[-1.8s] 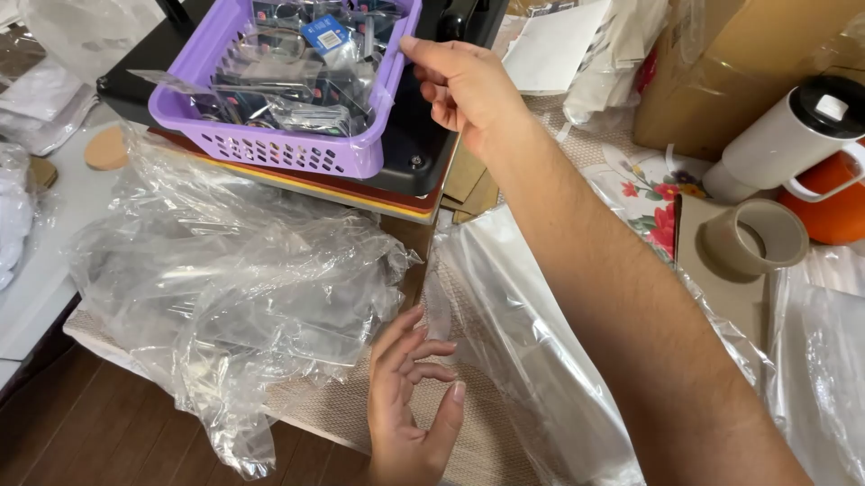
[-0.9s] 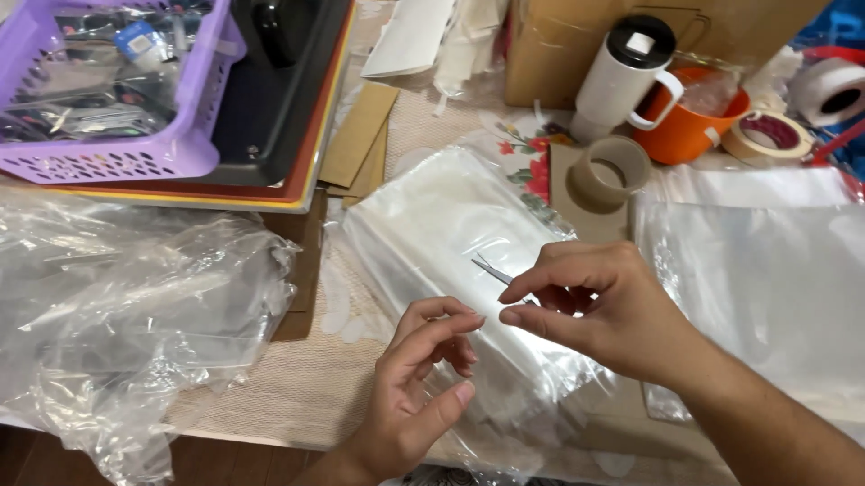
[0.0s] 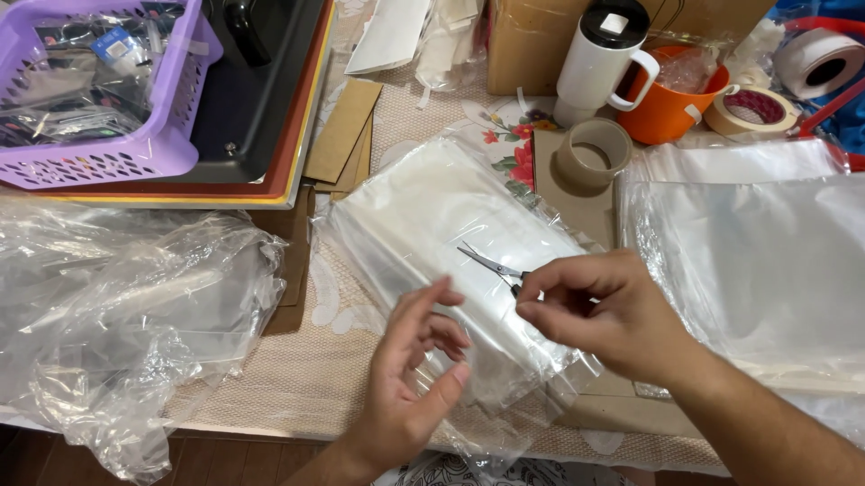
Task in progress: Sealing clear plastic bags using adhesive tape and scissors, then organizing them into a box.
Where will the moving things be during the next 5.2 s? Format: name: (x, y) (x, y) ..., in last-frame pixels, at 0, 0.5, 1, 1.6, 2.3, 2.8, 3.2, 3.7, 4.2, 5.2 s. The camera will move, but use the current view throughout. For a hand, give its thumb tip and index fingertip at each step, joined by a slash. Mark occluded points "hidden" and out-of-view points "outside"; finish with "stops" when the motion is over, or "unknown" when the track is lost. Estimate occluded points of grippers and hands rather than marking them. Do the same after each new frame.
black-handled scissors: (511, 274) (515, 274) (648, 254) (725, 256) stops
large flat pack of clear plastic bags: (456, 270) (456, 270) (460, 266) (424, 270) (455, 280) (462, 233) stops
left hand: (462, 365)/(447, 275) (478, 476)/(492, 410) (486, 443)/(496, 435) (370, 388)/(376, 378) (361, 320)/(363, 331) (316, 341)/(333, 338) (331, 357)/(338, 335) (339, 374)/(344, 363) (336, 350)/(342, 340) (509, 344)/(507, 284)
right hand: (521, 311)/(522, 313) (527, 311)/(518, 243) (648, 268)/(653, 217) (575, 412)/(563, 352) (566, 423)/(555, 360) (574, 362)/(576, 323) (570, 363)/(573, 325) (577, 374)/(577, 343) (599, 352)/(595, 332) (543, 340)/(585, 278)

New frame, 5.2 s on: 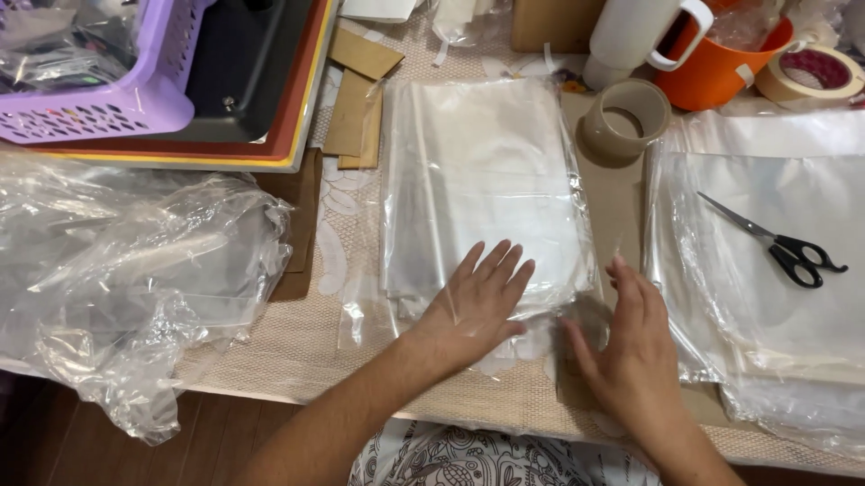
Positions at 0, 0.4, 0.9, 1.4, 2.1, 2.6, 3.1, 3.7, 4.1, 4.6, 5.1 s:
large flat pack of clear plastic bags: (482, 203) (482, 198) (480, 206) (475, 208) (474, 203) (475, 200) (471, 221) stops
left hand: (528, 328)/(529, 265) (515, 279)/(543, 256) (456, 327)/(454, 263) (450, 351)/(459, 291) (356, 337)/(362, 317) (347, 314)/(355, 302) (347, 299)/(353, 302) (347, 293)/(353, 312) (341, 297)/(348, 306) (526, 368)/(471, 289) (535, 373)/(484, 284)
right hand: (565, 326)/(617, 263) (606, 336)/(627, 273) (585, 379)/(596, 295) (610, 353)/(599, 306) (610, 339)/(613, 301) (629, 322)/(645, 294) (604, 307)/(630, 266) (594, 348)/(524, 313) (572, 337)/(485, 308) (541, 326)/(492, 289) (489, 281)/(488, 288)

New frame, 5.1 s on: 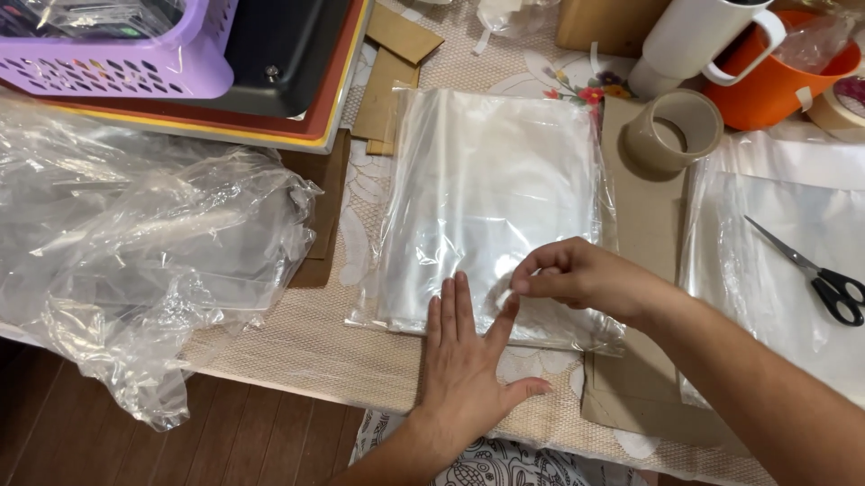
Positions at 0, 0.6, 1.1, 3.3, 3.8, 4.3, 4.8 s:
small piece of clear tape: (506, 289) (493, 287) (488, 293) hidden hidden hidden hidden
left hand: (553, 383)/(513, 288) (551, 381)/(513, 288) (551, 382)/(512, 290) (469, 337)/(445, 267) (401, 264)/(356, 227) (413, 207)/(402, 211) (441, 210)/(380, 209)
right hand: (516, 284)/(513, 291) (496, 286)/(491, 289) (485, 290)/(492, 294) unknown

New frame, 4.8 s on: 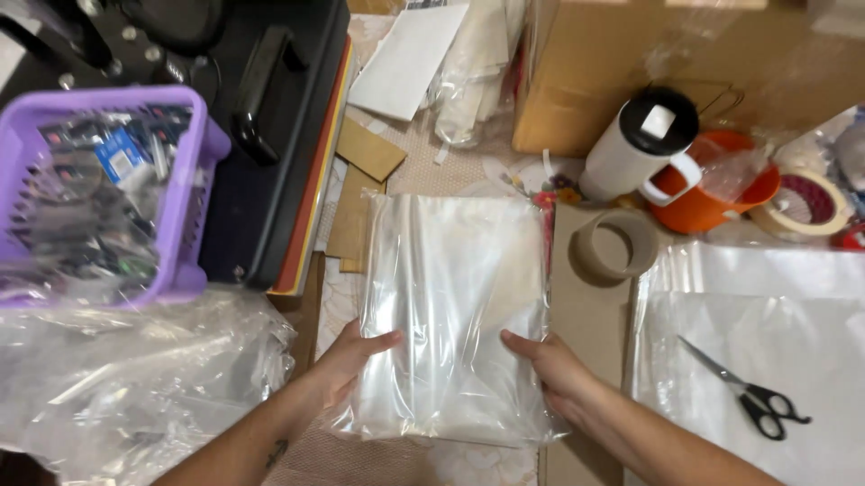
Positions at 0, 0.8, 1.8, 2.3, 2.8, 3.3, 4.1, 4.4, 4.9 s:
large flat pack of clear plastic bags: (453, 319) (320, 449) outside outside outside outside outside outside outside
left hand: (402, 335)/(353, 318) outside outside outside unknown
right hand: (502, 334)/(499, 327) (394, 464)/(379, 425) outside outside outside outside outside outside outside

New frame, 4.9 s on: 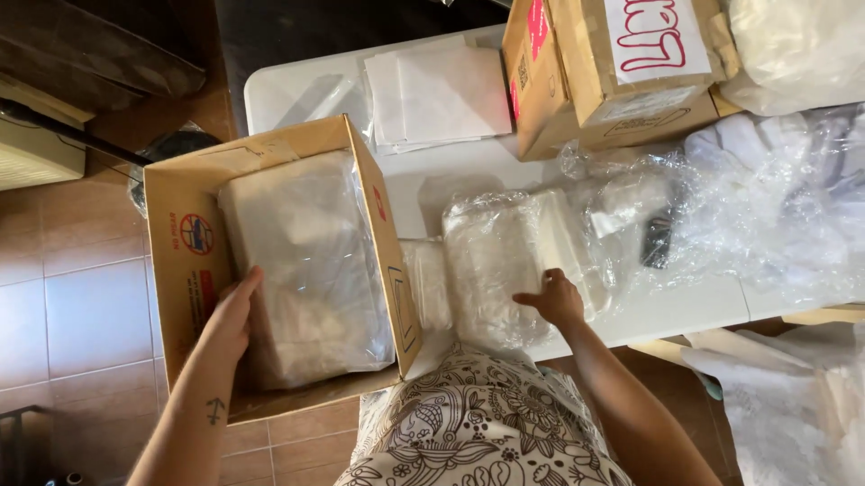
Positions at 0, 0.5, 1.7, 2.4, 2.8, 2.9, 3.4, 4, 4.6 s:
smaller crinkled pack of clear bags: (492, 270) (498, 280) (723, 355) (736, 287) (699, 291) (665, 279) (612, 263) (711, 293) (663, 283)
left hand: (268, 257)/(240, 277) (319, 273)/(276, 238) (663, 311)/(652, 277) (468, 318)/(426, 302) (461, 294)/(415, 285) (461, 295)/(419, 283) (474, 241)/(456, 224) (481, 221)/(466, 227) (463, 207)/(432, 205)
right hand: (513, 300)/(545, 291) (529, 292)/(535, 279) (702, 294)/(703, 271) (747, 345)/(748, 334) (718, 339)/(722, 333) (692, 326)/(690, 319) (640, 301)/(658, 277) (736, 346)/(729, 317) (687, 323)/(689, 322)

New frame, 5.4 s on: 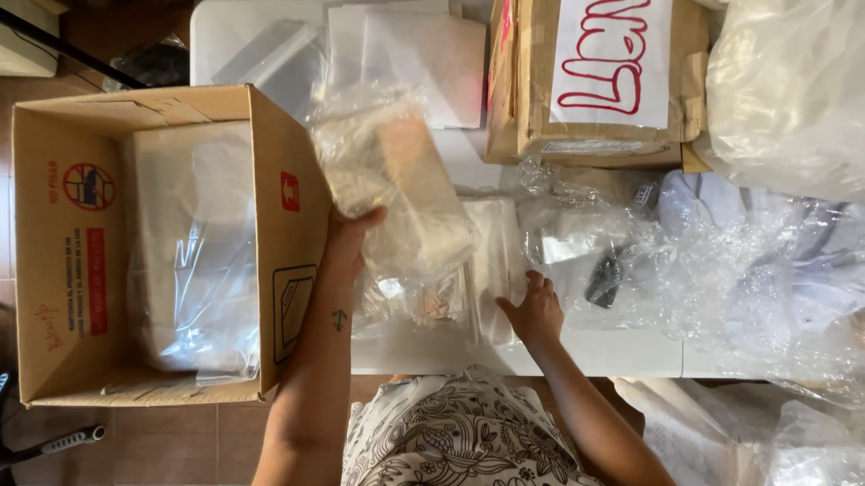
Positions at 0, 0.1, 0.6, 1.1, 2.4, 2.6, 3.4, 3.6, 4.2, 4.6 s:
smaller crinkled pack of clear bags: (392, 182) (397, 185) (424, 280) (432, 269) (397, 246) (397, 246) hidden hidden hidden hidden
large crumpled clear plastic bag: (811, 452) (811, 452) (811, 452) (811, 452) (811, 452) (811, 452) (811, 452) outside outside outside
left hand: (375, 221)/(352, 196) (377, 224)/(354, 196) (404, 298)/(383, 264) (407, 294)/(381, 259) (489, 324)/(501, 309) (502, 352)/(532, 337) outside outside outside outside
right hand: (497, 300)/(529, 279) (502, 303)/(529, 294) (502, 303)/(519, 302) (573, 333)/(601, 343) (539, 328)/(533, 326) (533, 351)/(551, 348) outside outside outside outside

